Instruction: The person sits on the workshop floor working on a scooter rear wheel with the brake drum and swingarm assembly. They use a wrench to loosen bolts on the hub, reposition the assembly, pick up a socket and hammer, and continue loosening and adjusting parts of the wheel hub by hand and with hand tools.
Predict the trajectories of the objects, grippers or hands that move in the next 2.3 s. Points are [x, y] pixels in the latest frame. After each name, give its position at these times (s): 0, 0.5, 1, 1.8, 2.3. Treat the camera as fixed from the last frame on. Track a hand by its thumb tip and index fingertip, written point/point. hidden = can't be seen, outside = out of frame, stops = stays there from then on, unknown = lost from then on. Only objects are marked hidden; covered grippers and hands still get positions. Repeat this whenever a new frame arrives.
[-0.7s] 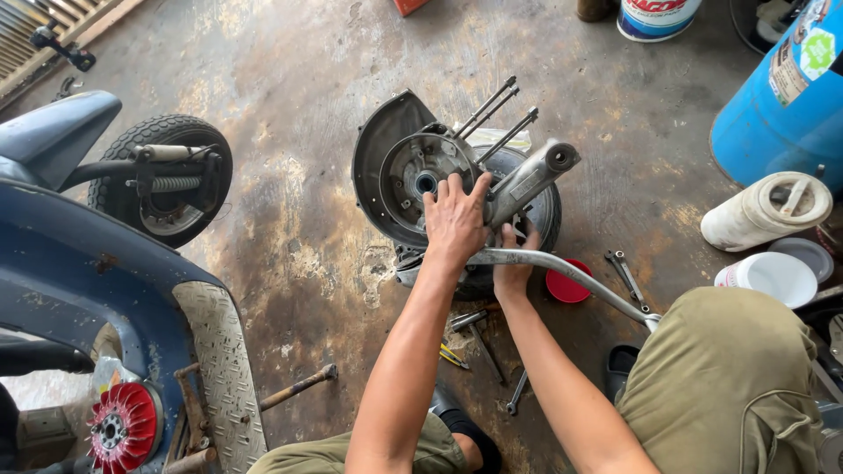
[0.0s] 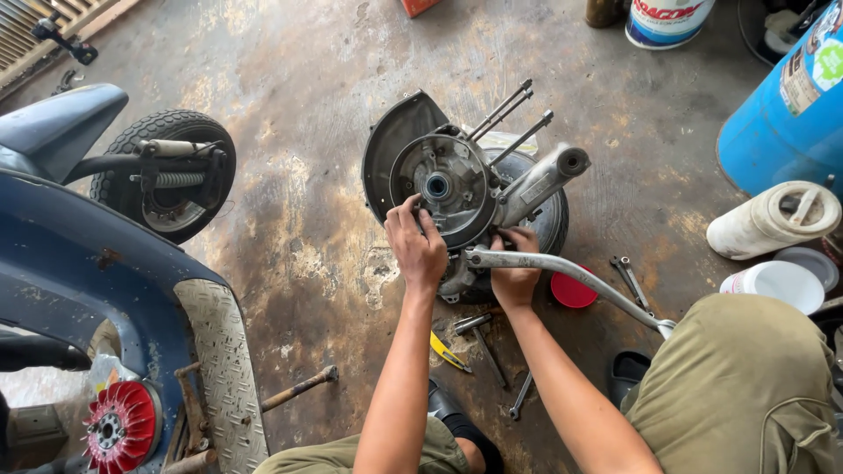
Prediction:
left hand: [424, 213]/[420, 195] [402, 218]/[407, 204] stops

